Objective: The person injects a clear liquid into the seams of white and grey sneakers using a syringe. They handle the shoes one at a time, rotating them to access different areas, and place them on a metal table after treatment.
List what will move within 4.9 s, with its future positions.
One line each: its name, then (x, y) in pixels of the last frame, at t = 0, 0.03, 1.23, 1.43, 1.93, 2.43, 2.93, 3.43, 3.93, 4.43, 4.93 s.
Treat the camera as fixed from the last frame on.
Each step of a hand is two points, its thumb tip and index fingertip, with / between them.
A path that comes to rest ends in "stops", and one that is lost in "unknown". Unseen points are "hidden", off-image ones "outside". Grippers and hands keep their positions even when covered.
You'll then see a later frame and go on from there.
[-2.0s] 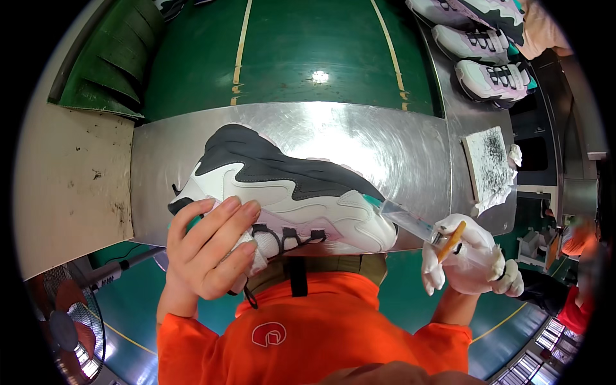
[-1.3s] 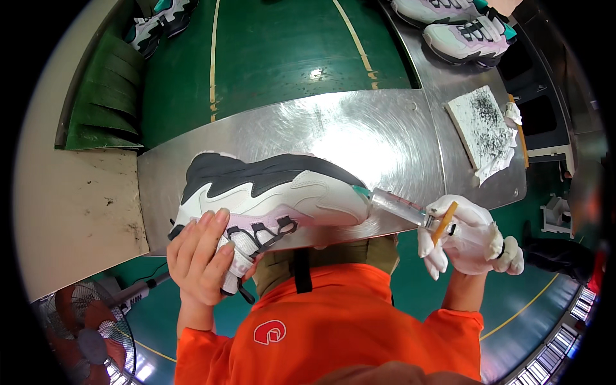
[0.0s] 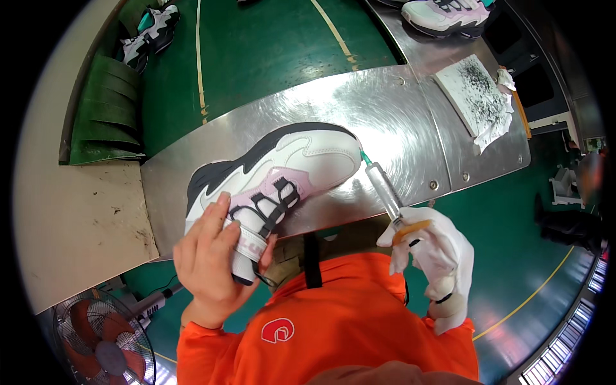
clear syringe with green tip: (390, 200) (389, 198) (367, 183) (389, 175) (219, 87) (267, 97) (282, 105) (420, 65) (429, 143) (380, 165) (363, 163)
white, grey and pink sneaker: (269, 188) (269, 183) (255, 153) (252, 156) (225, 157) (240, 149) (246, 148) (277, 132) (274, 142) (281, 148) (280, 146)
left hand: (259, 236)/(231, 224) (258, 234)/(229, 219) (339, 130)/(336, 120) (335, 132)/(331, 113) (153, 97)/(172, 68) (160, 104)/(180, 92) (166, 104)/(185, 95) (204, 140)/(198, 153) (258, 127)/(254, 118) (257, 118)/(252, 120) (264, 118)/(257, 120)
right hand: (423, 296)/(398, 213) (420, 305)/(396, 214) (384, 252)/(370, 193) (414, 222)/(389, 185) (301, 90)/(249, 64) (307, 95)/(280, 87) (335, 126)/(299, 97) (446, 142)/(436, 67) (383, 231)/(409, 154) (343, 252)/(332, 216) (334, 241)/(318, 209)

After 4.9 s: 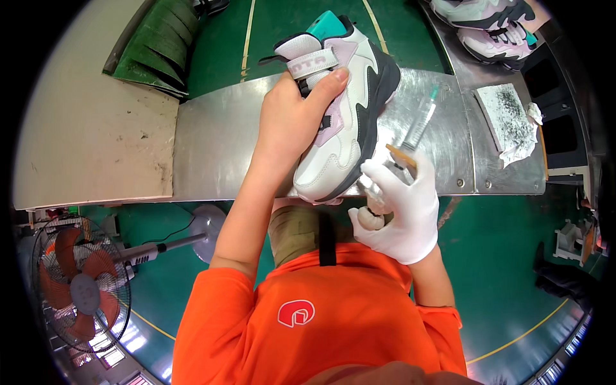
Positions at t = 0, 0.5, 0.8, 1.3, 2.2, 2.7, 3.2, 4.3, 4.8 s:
clear syringe with green tip: (414, 137) (411, 129) (446, 140) (483, 143) (439, 64) (440, 68) (509, 127) (509, 148) (496, 154)
white, grey and pink sneaker: (342, 106) (345, 105) (331, 101) (332, 62) (322, 135) (321, 131) (319, 134) outside outside
left hand: (339, 74)/(323, 80) (340, 74)/(324, 79) (314, 72)/(309, 75) (318, 103)/(306, 62) (293, 160)/(309, 151) (302, 165)/(314, 154) (296, 172)/(309, 163) outside outside
right hand: (369, 207)/(367, 166) (364, 201)/(367, 158) (381, 209)/(400, 165) (420, 188)/(451, 150) (437, 136)/(447, 69) (431, 141)/(464, 67) (499, 164)/(514, 131) (471, 170)/(506, 153) (455, 165)/(504, 147)

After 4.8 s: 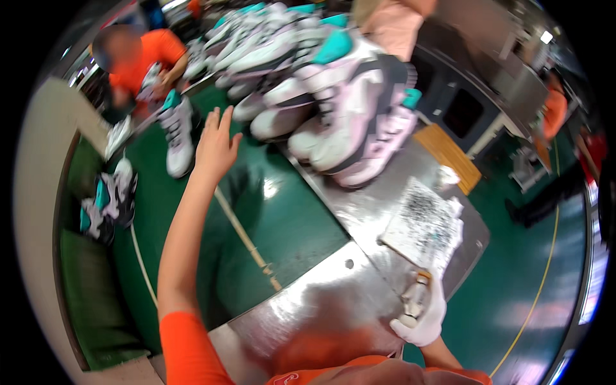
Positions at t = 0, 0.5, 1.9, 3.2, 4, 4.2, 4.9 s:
clear syringe with green tip: (422, 279) (419, 256) (411, 282) (341, 365) (403, 288) (411, 281) (458, 286)
white, grey and pink sneaker: (351, 106) (349, 97) (276, 377) (267, 378) (273, 377) (279, 378) (275, 381)
left hand: (227, 137)/(222, 107) (306, 87)/(358, 74) outside outside outside outside outside
right hand: (389, 318)/(427, 264) (382, 311)/(412, 258) (409, 328)/(410, 280) (442, 377)/(347, 359) (418, 339)/(410, 285) (405, 322)/(411, 272) (497, 306)/(482, 301)

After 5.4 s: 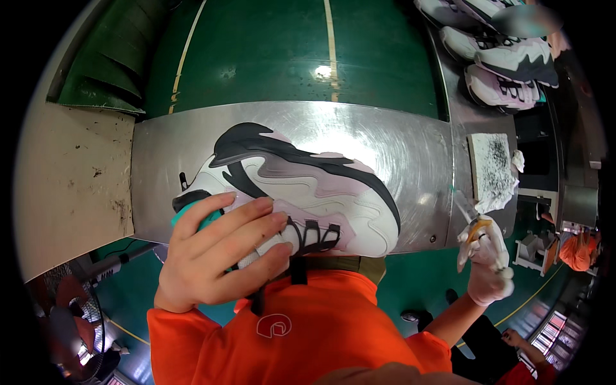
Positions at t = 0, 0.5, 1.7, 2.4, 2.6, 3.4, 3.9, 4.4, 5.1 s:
clear syringe with green tip: (470, 214) (413, 199) (425, 206) (435, 230) (432, 236) (425, 253) (418, 255) (380, 237) (375, 234)
white, grey and pink sneaker: (289, 197) (281, 194) (291, 195) (305, 210) (308, 217) (312, 222) (320, 218) (336, 184) (334, 184)
left hand: (270, 254)/(281, 251) (283, 256)/(286, 251) (277, 253)/(284, 249) (268, 263)/(281, 259) (276, 288)/(285, 270) (292, 281)/(294, 273) (292, 273)/(297, 258) (298, 217)/(288, 161) (387, 196)/(383, 153)
right hand: (503, 257)/(482, 214) (519, 228)/(429, 195) (510, 235)/(431, 199) (502, 260)/(445, 224) (494, 277)/(435, 228) (466, 322)/(427, 257) (427, 336)/(416, 261) (370, 323)/(376, 251) (360, 313)/(370, 246)

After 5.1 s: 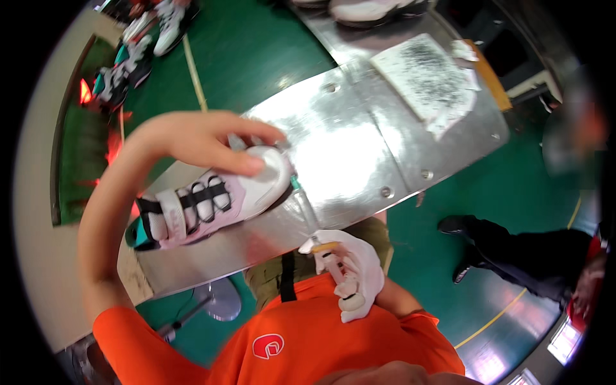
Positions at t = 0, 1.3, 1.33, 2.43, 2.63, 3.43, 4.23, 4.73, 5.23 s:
clear syringe with green tip: (311, 221) (165, 160) (166, 161) (304, 160) (308, 135) (309, 115) (266, 82) (364, 84) (415, 93)
white, grey and pink sneaker: (214, 200) (192, 201) (192, 202) (198, 192) (199, 195) (203, 193) (199, 156) (164, 62) (163, 53)
left hand: (253, 186)/(269, 145) (121, 187)/(136, 159) (121, 187)/(136, 159) (181, 185)/(164, 170) (179, 188)/(162, 176) (184, 184)/(165, 168) (172, 158)/(152, 148) (158, 40)/(148, 40) (192, 31)/(185, 24)
right hand: (332, 306)/(312, 235) (178, 157)/(171, 147) (181, 158)/(172, 147) (289, 238)/(281, 186) (271, 209)/(273, 170) (277, 186)/(272, 148) (234, 178)/(258, 96) (338, 140)/(386, 96) (347, 129)/(400, 97)

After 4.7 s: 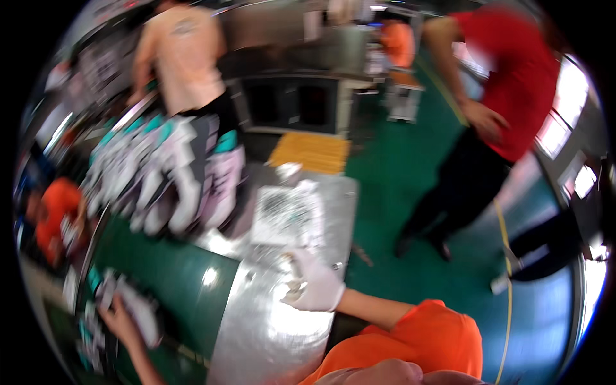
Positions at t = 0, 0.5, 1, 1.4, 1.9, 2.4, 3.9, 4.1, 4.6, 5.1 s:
clear syringe with green tip: (275, 259) (301, 230) (305, 255) (300, 243) (328, 229) (361, 199) (340, 242) (330, 251) (331, 236) (332, 288)
white, grey and pink sneaker: (130, 308) (124, 301) (118, 293) (118, 293) (118, 293) (118, 293) (118, 293) (118, 293) hidden hidden
white, grey and pink sneaker: (191, 168) (191, 168) (198, 160) (187, 189) outside outside outside outside outside outside
left hand: (115, 291)/(105, 292) (126, 270)/(117, 265) (208, 179)/(189, 176) (191, 219)/(167, 219) outside outside outside outside outside outside
right hand: (289, 294)/(290, 250) (287, 284)/(296, 240) (299, 300)/(301, 259) (292, 286)/(301, 240) (334, 292)/(325, 244) (366, 261)/(354, 225) (377, 245)/(341, 225) (358, 259)/(332, 236) (365, 249)/(331, 224) (395, 259)/(331, 274)

